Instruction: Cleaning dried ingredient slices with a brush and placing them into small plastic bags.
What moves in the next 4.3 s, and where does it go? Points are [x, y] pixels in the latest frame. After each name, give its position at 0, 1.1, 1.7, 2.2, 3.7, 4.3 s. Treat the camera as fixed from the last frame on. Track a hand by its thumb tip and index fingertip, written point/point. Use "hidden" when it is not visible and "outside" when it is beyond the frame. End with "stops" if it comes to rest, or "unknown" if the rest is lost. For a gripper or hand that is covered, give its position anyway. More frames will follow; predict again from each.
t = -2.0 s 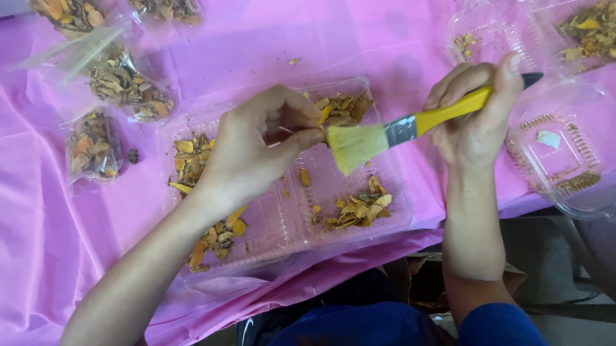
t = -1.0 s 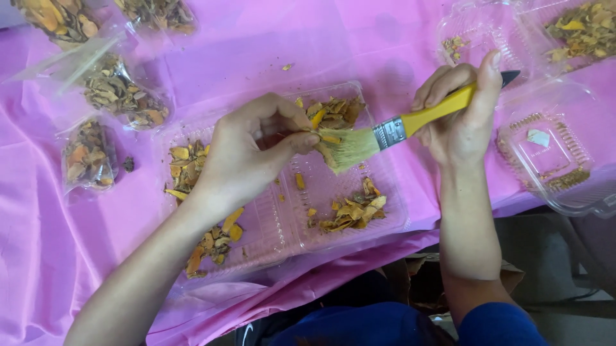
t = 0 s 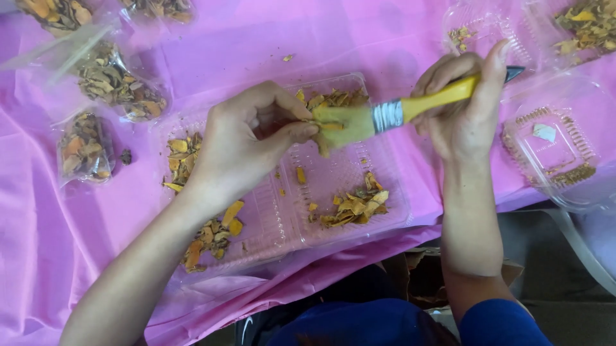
yellow-handled paintbrush: [416, 107] [450, 78] [446, 81] [444, 80] [446, 83] [448, 99]
left hand: [312, 130]/[307, 124] [344, 204]/[364, 195] [338, 199]/[370, 211] [341, 209]/[375, 208] [325, 206]/[353, 217] [342, 166]/[342, 162]
right hand: [503, 53]/[432, 93] [530, 50]/[469, 71] [531, 52]/[469, 73] [530, 48]/[469, 70] [534, 47]/[469, 74] [534, 50]/[473, 82]

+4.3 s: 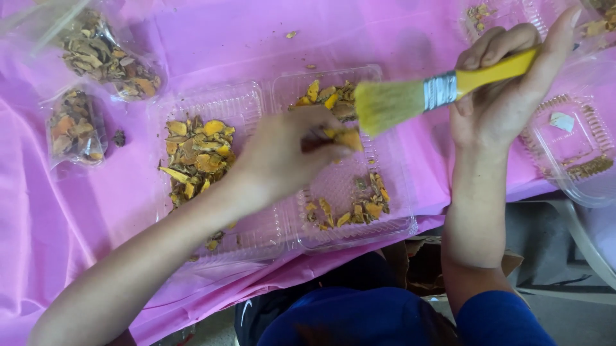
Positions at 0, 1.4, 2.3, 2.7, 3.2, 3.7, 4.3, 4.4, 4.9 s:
yellow-handled paintbrush: [465, 83] [460, 85] [468, 65] [460, 72] [449, 89] [436, 92] [444, 138] [442, 138] [439, 125]
small bunch of dried turmeric slices: [346, 138] [330, 112] [311, 93] hidden hidden hidden hidden hidden hidden
left hand: [347, 154]/[346, 150] [330, 128]/[324, 117] [305, 97]/[311, 97] [279, 153]/[287, 152] [217, 294]/[136, 239] [232, 279]/[140, 215] [313, 257]/[289, 240] [317, 254]/[296, 241] [315, 246]/[300, 240]
right hand: [569, 28]/[494, 65] [563, 40]/[491, 67] [567, 27]/[496, 57] [560, 26]/[487, 61] [525, 27]/[468, 69] [503, 27]/[452, 71] [484, 54]/[443, 120] [482, 56]/[441, 122] [515, 45]/[449, 105]

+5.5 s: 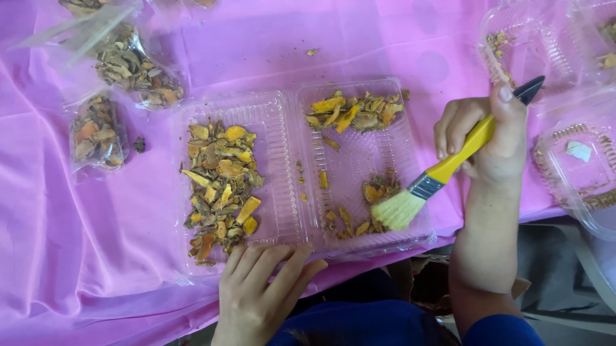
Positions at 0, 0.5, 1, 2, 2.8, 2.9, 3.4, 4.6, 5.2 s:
yellow-handled paintbrush: [454, 161] [463, 130] [463, 128] [471, 119] [470, 121] [470, 120] [469, 123] [456, 133] [454, 111]
left hand: [325, 259]/[308, 251] [336, 264]/[318, 249] [328, 238]/[335, 232] [354, 203]/[373, 208] [354, 205]/[367, 206] [352, 203]/[368, 205] [350, 202]/[368, 198] [346, 175]/[360, 168] [327, 182]/[365, 172]
right hand: [506, 89]/[453, 147] [552, 65]/[477, 109] [545, 66]/[476, 109] [567, 58]/[494, 101] [563, 59]/[486, 102] [565, 59]/[487, 101] [564, 59]/[487, 103] [537, 59]/[467, 110] [543, 57]/[473, 96]

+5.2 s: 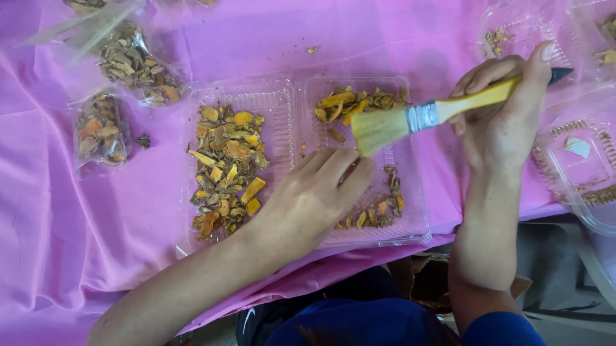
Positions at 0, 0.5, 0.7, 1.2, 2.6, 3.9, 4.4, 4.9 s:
yellow-handled paintbrush: [454, 107] [468, 126] [474, 125] [477, 105] [484, 95] [478, 100] [472, 104] [471, 105]
orange-brown dried slice: hidden hidden [363, 152] [370, 142] [347, 135] hidden hidden hidden
left hand: [328, 178]/[365, 168] [347, 174]/[363, 162] [345, 152]/[363, 141] [352, 159]/[365, 154] [306, 158]/[337, 147] [372, 206]/[388, 211] [364, 206]/[385, 212] [383, 221]/[387, 231]
right hand: [542, 53]/[473, 92] [553, 56]/[484, 102] [564, 54]/[495, 100] [562, 51]/[496, 91] [564, 54]/[507, 83] [562, 54]/[501, 84] [557, 56]/[495, 87] [555, 55]/[495, 89]

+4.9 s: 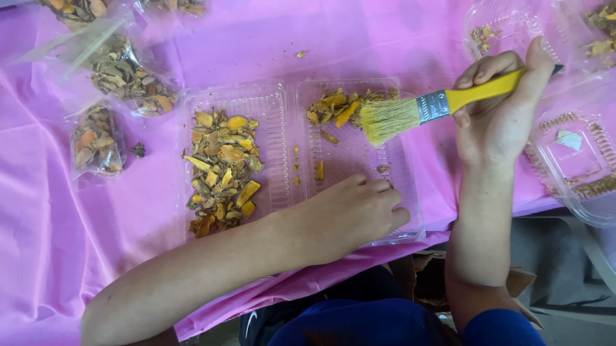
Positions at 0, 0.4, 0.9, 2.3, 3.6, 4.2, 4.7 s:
yellow-handled paintbrush: [458, 99] [458, 99] [459, 100] [446, 113] [464, 97] [454, 107] [443, 102]
left hand: [377, 217]/[382, 227] [373, 217]/[380, 229] [374, 215]/[381, 221] [316, 166]/[339, 169] [353, 144]/[350, 132] [234, 174]/[236, 144] [88, 220]/[85, 213]
right hand: [537, 47]/[481, 83] [535, 48]/[481, 82] [536, 48]/[481, 81] [514, 45]/[464, 88] [551, 55]/[481, 83] [533, 52]/[472, 86] [520, 42]/[461, 83]

